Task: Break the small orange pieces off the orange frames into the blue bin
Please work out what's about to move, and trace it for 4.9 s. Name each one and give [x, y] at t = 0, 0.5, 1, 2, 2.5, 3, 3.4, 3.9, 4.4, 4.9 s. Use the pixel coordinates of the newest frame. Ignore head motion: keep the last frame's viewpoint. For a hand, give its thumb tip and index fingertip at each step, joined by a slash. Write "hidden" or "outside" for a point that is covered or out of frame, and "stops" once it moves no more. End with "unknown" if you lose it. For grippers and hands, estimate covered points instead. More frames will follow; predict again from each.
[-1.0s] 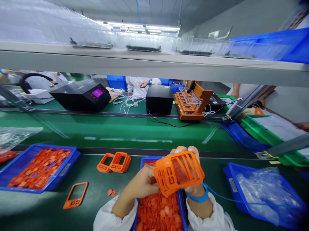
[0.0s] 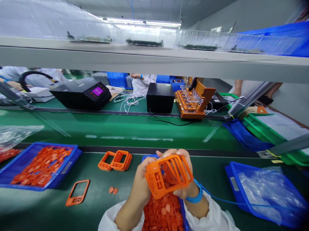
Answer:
stack of orange plastic frames: [168, 175] [159, 177] [167, 170] [153, 166] [153, 164] [162, 164] [169, 167] [163, 168] [158, 170] [158, 167]
left hand: [161, 165]/[157, 168] [160, 164]/[160, 162] [160, 161]/[159, 161] [145, 158]/[147, 157] [146, 153]/[147, 153] [139, 176]/[144, 152] [171, 205]/[140, 155] [168, 199]/[143, 156] [160, 194]/[148, 156] [157, 192]/[148, 154]
right hand: [174, 199]/[176, 156] [164, 208]/[166, 160] [175, 192]/[177, 153] [150, 185]/[153, 154] [152, 184]/[152, 146] [168, 186]/[165, 149] [176, 196]/[172, 152] [172, 195]/[164, 153] [163, 198]/[157, 157] [159, 193]/[158, 154]

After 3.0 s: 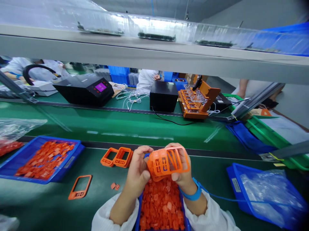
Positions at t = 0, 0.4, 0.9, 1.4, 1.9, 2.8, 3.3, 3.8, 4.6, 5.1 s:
stack of orange plastic frames: [168, 162] [176, 166] [170, 167] [165, 169] [166, 165] [169, 169] [169, 167] [162, 160] [169, 165] [165, 163]
left hand: [145, 174]/[149, 150] [175, 203]/[146, 152] [173, 197]/[149, 153] [165, 193]/[154, 154] [163, 191]/[153, 152] [174, 198]/[173, 176] [168, 181]/[172, 184] [161, 176]/[164, 174] [174, 185]/[173, 182] [165, 178]/[171, 180]
right hand: [174, 184]/[170, 148] [182, 195]/[177, 151] [178, 194]/[169, 151] [169, 196]/[162, 155] [165, 192]/[162, 152] [168, 163]/[152, 155] [165, 150]/[153, 151] [189, 143]/[175, 140] [160, 170]/[150, 158] [159, 170]/[152, 156]

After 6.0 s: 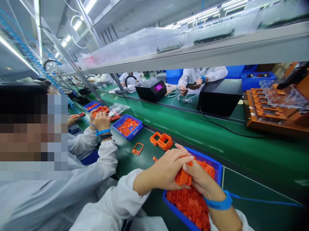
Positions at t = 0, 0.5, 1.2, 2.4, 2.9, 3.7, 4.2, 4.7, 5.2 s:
stack of orange plastic frames: [184, 175] [182, 170] [139, 148] stops
stack of orange plastic frames: [155, 138] [155, 138] [155, 138] [155, 138] [155, 142] [166, 130] [204, 155] [199, 155] [195, 155]
left hand: [193, 191]/[194, 160] [186, 185]/[194, 159] [133, 155]/[144, 140] [149, 145]/[161, 132] [153, 145]/[161, 137] [166, 140]/[167, 119] [199, 164]/[205, 143] [195, 161]/[204, 158] [192, 161]/[203, 161]
right hand: [183, 165]/[175, 143] [183, 164]/[174, 144] [191, 150]/[189, 151] [192, 148]/[192, 150] [197, 147]/[198, 149] [191, 152]/[187, 142] [195, 171]/[190, 141] [187, 174]/[183, 144] [184, 164]/[182, 153]

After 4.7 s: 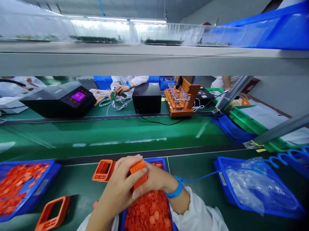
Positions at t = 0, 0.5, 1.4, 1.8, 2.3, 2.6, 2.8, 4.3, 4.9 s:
stack of orange plastic frames: [139, 174] [130, 179] [133, 173] [161, 155] [158, 159] [156, 156] [156, 157] [160, 155] [158, 160]
left hand: [140, 179]/[146, 171] [137, 181]/[145, 176] [144, 182]/[133, 156] [147, 211]/[157, 175] outside/[162, 183] outside/[161, 194] outside/[159, 201] [154, 198]/[152, 186] [145, 183]/[150, 172]
right hand: [131, 210]/[120, 170] [123, 203]/[123, 182] [130, 189]/[129, 158] [173, 162]/[157, 137] [172, 165]/[152, 138] [168, 163]/[151, 138] [169, 162]/[150, 138] [169, 158]/[154, 137] [172, 166]/[155, 137]

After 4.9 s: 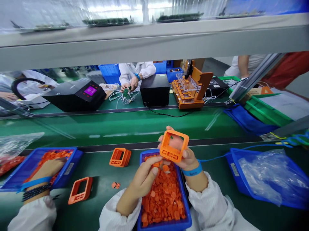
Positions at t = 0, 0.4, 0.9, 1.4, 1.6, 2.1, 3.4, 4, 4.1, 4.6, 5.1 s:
stack of orange plastic frames: [174, 145] [173, 146] [173, 145] [173, 145] [172, 145] [172, 145] [170, 145] [167, 148] [164, 149] [160, 151] [159, 149]
left hand: [157, 169]/[162, 159] [156, 174]/[162, 160] [164, 173]/[165, 174] [159, 190]/[163, 188] [160, 191]/[165, 188] [161, 192]/[163, 190] [165, 188]/[167, 185] [152, 165]/[151, 167] [146, 159]/[147, 161] [149, 153]/[151, 154] [146, 153]/[146, 154]
right hand: [185, 153]/[166, 127] [183, 154]/[167, 128] [184, 154]/[166, 128] [183, 153]/[165, 129] [182, 153]/[165, 129] [182, 154]/[165, 129] [179, 153]/[162, 130] [171, 158]/[161, 131] [166, 162]/[159, 133] [156, 166]/[155, 136] [156, 162]/[157, 134]

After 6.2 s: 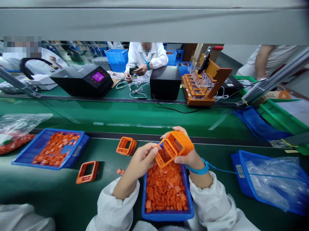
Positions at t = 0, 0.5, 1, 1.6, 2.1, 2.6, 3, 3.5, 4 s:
stack of orange plastic frames: [174, 148] [191, 150] [214, 153] [211, 152] [182, 153] [170, 154] [170, 154] [167, 155] [162, 155]
right hand: [173, 161]/[174, 130] [201, 170]/[203, 130] [228, 180]/[229, 134] [224, 177]/[227, 132] [192, 175]/[193, 132] [175, 173]/[180, 133] [175, 172]/[179, 133] [172, 170]/[172, 134] [165, 173]/[168, 136]

